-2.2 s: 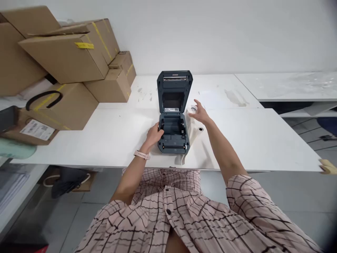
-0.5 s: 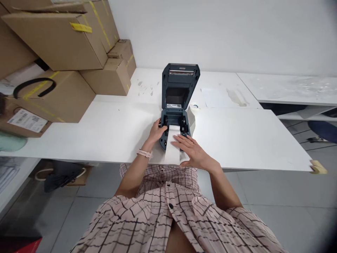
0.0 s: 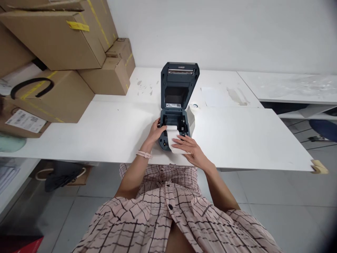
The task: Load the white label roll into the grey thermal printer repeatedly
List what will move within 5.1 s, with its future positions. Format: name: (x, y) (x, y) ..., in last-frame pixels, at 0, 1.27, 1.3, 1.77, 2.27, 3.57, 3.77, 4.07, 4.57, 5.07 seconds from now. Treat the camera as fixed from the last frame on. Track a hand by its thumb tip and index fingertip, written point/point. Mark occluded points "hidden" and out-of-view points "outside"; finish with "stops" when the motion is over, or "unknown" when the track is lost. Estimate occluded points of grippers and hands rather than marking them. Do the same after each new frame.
grey thermal label printer: (175, 119) (175, 120) (176, 120) (175, 126) (176, 126) (179, 125) (178, 121) (176, 120) stops
left hand: (167, 126)/(164, 118) (173, 148)/(161, 131) (173, 149)/(162, 131) (166, 134)/(157, 123) (166, 145)/(157, 136) (156, 124)/(160, 111) (155, 103)/(156, 92) (171, 121)/(160, 107) (171, 127)/(162, 109) (165, 127)/(160, 110)
right hand: (181, 151)/(171, 145) (207, 54)/(189, 61) (208, 56)/(189, 64) (183, 138)/(178, 129) (184, 138)/(177, 132) (206, 134)/(206, 115) (209, 108)/(212, 88) (197, 83)/(206, 63) (192, 94)/(194, 78) (171, 124)/(169, 125)

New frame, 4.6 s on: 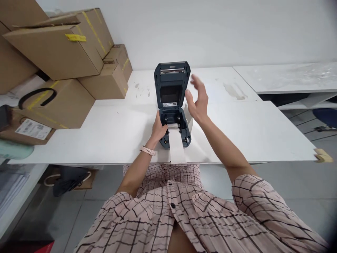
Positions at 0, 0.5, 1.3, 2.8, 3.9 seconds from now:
narrow white paper roll: (173, 126) (172, 126) (207, 133) hidden (200, 132)
wide white label roll: (190, 107) (190, 107) (190, 107) (171, 120) (172, 121)
left hand: (169, 125)/(159, 109) (163, 126)/(158, 110) (163, 127)/(159, 111) (164, 125)/(156, 111) (169, 128)/(159, 118)
right hand: (185, 92)/(186, 76) (169, 123)/(168, 124) (209, 139)/(203, 130) (173, 129)/(168, 120) (172, 150)/(168, 135)

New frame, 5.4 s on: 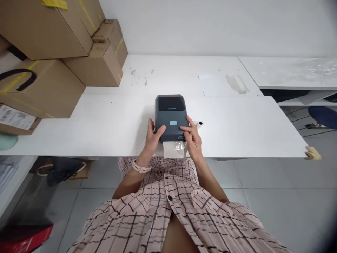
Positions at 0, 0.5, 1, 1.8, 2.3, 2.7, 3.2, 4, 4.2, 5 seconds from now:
grey thermal label printer: (172, 118) (171, 117) (172, 117) (172, 119) (172, 119) (172, 119) (173, 116) (171, 110) stops
wide white label roll: hidden hidden hidden hidden hidden hidden hidden (170, 114) (169, 114) (197, 101)
left hand: (162, 125)/(150, 115) (166, 126)/(160, 115) (165, 126)/(160, 116) (168, 147)/(161, 144) (181, 162)/(174, 169) (160, 139)/(153, 128) (158, 131)/(154, 116) (159, 119)/(159, 107) (159, 120)/(160, 107) (159, 120)/(156, 106)
right hand: (185, 131)/(180, 127) (181, 128)/(186, 116) (201, 131)/(199, 116) (184, 130)/(176, 123) (174, 132)/(172, 126) (189, 130)/(187, 119) (196, 125)/(191, 113) (176, 96)/(175, 81) (169, 120)/(160, 103) (195, 106)/(197, 86)

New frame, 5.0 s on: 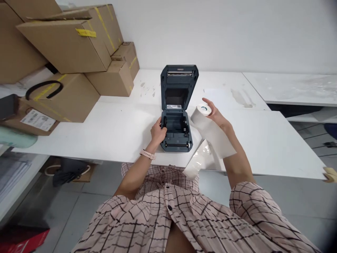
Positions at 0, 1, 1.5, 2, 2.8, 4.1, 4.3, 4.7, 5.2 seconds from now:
grey thermal label printer: (176, 120) (176, 120) (176, 120) (176, 120) (176, 120) (176, 120) (176, 120) (176, 121) (176, 128)
narrow white paper roll: (203, 143) (206, 142) (208, 143) (231, 146) (174, 131) stops
wide white label roll: (202, 113) (195, 115) stops
left hand: (164, 128)/(162, 116) (164, 129)/(162, 116) (164, 129)/(162, 116) (164, 128)/(161, 116) (166, 128)/(163, 116) (170, 126)/(164, 116) (171, 123)/(164, 116) (164, 122)/(161, 120) (175, 134)/(163, 122)
right hand: (199, 117)/(202, 99) (205, 149)/(200, 135) (204, 150)/(200, 138) (221, 137)/(207, 133) (174, 130)/(172, 131) (182, 158)/(173, 149) (202, 118)/(195, 103) (214, 78)/(194, 72) (188, 135)/(185, 129)

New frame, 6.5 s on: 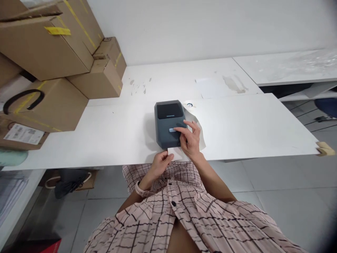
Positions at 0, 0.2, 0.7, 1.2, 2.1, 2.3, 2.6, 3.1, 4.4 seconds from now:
grey thermal label printer: (171, 124) (171, 124) (172, 123) (171, 116) stops
narrow white paper roll: (170, 125) (170, 125) (170, 125) (170, 125) (169, 125) (168, 127) (234, 121) (213, 122) hidden
wide white label roll: (190, 107) (190, 107) (190, 107) (190, 107) (190, 107) (190, 107) (190, 107) (190, 107) (168, 116)
left hand: (175, 155)/(169, 162) (158, 146)/(158, 148) (166, 143)/(154, 129) (164, 113)/(154, 100) (161, 124)/(153, 109) (160, 124)/(153, 109) (161, 124)/(155, 110) (161, 124)/(157, 111) (160, 125)/(153, 112)
right hand: (183, 133)/(174, 130) (172, 138)/(171, 132) (187, 137)/(190, 123) (186, 91)/(192, 67) (168, 125)/(166, 126) (169, 129)/(162, 125) (234, 123)/(215, 109) (211, 125)/(210, 121) (169, 125)/(165, 111)

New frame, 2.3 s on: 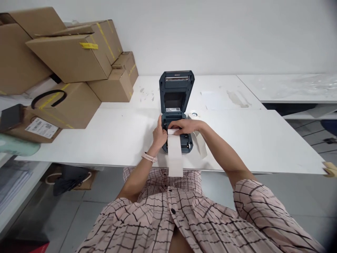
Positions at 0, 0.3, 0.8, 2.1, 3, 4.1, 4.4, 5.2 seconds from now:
grey thermal label printer: (175, 121) (175, 121) (175, 121) (175, 121) (175, 121) (175, 121) (175, 121) (177, 130)
narrow white paper roll: (174, 131) (236, 130) (217, 132) hidden (205, 124) stops
wide white label roll: (194, 116) (194, 116) (194, 116) (175, 122) (176, 127) (174, 126) (175, 126) hidden
left hand: (166, 129)/(161, 114) (166, 129)/(163, 115) (166, 129)/(164, 117) (165, 130)/(160, 117) (164, 129)/(159, 116) (172, 134)/(164, 123) (175, 141)/(162, 128) (175, 138)/(163, 128)
right hand: (174, 134)/(168, 130) (237, 132)/(219, 118) (215, 134)/(214, 130) (174, 131)/(172, 117) (169, 135)/(166, 124) (171, 152)/(169, 142) (200, 89)/(199, 78) (187, 137)/(194, 125)

